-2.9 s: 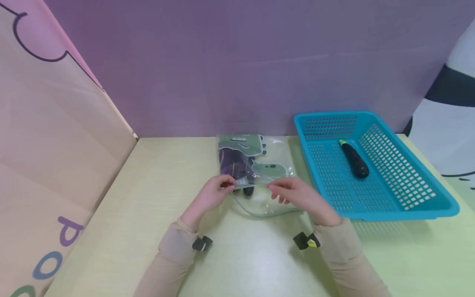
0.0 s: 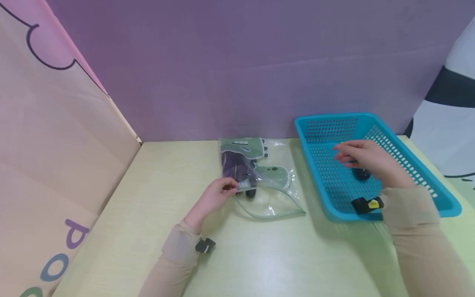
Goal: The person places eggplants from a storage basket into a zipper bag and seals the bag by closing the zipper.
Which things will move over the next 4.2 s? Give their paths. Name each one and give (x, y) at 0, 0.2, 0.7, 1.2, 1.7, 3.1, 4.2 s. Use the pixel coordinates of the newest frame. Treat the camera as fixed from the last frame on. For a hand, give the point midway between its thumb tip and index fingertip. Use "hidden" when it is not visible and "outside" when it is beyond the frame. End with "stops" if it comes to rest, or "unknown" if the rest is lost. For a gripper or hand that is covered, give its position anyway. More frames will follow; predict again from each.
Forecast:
dark purple eggplant with green stem: (359, 168) (359, 168) (359, 168) (359, 168) (359, 168) (359, 168) (356, 159)
right hand: (336, 146) (336, 146) (338, 145) (343, 145) (351, 147) (360, 156) (358, 164)

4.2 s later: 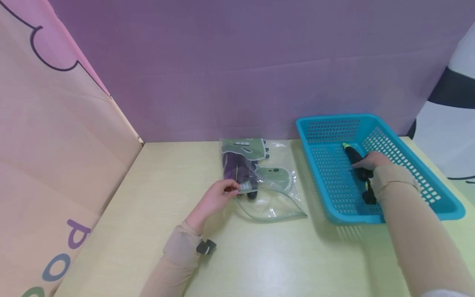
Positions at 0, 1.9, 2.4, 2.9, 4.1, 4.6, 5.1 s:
dark purple eggplant with green stem: (357, 161) (356, 154) (357, 151) (353, 148) (348, 144) (344, 139) (338, 137)
right hand: (360, 165) (357, 159) (358, 155) (355, 150) (350, 145) (345, 139) (342, 139)

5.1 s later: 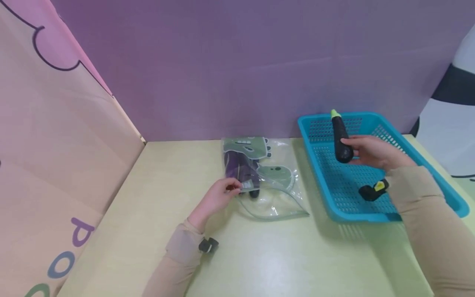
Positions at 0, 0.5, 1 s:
dark purple eggplant with green stem: (341, 137) (331, 139) (320, 145)
right hand: (344, 138) (335, 139) (323, 145)

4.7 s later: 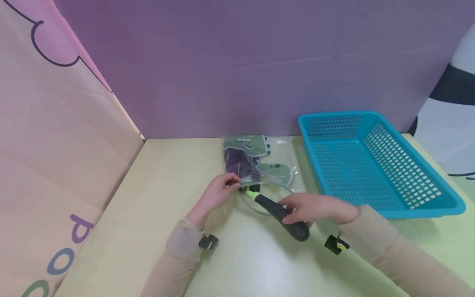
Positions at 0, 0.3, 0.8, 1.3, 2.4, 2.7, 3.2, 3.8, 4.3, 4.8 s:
dark purple eggplant with green stem: (280, 214) (279, 215) (275, 208) (270, 200) (265, 189) (264, 185) (262, 181) (262, 181) (261, 178) (261, 176)
right hand: (281, 214) (280, 215) (275, 208) (273, 200) (267, 190) (266, 187) (262, 185) (262, 187) (261, 178) (259, 181)

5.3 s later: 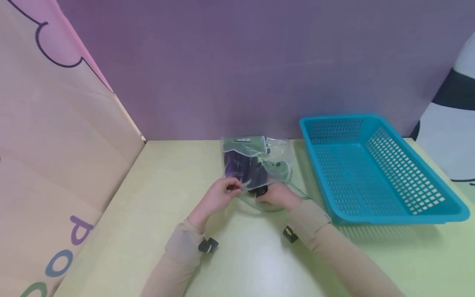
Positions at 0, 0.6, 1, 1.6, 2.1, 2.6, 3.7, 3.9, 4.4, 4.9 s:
left hand: (243, 190) (243, 190) (243, 190) (243, 189) (242, 188) (241, 192) (223, 196) (222, 194) (223, 189) (225, 182)
right hand: (260, 197) (258, 184) (260, 191) (262, 189) (266, 199) (265, 195) (262, 204) (255, 205) (245, 199) (233, 184)

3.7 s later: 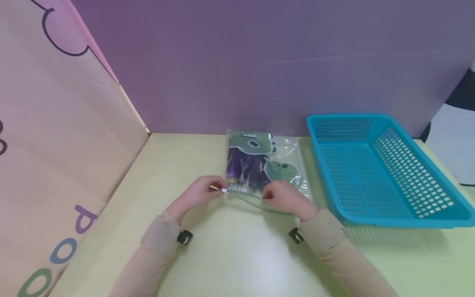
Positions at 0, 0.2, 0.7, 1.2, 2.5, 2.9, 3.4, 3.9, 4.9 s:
left hand: (226, 191) (225, 189) (226, 184) (229, 178) (226, 184) stops
right hand: (265, 201) (258, 202) (249, 195) (237, 180) (232, 183) (234, 184) (238, 186) (240, 188) (248, 192)

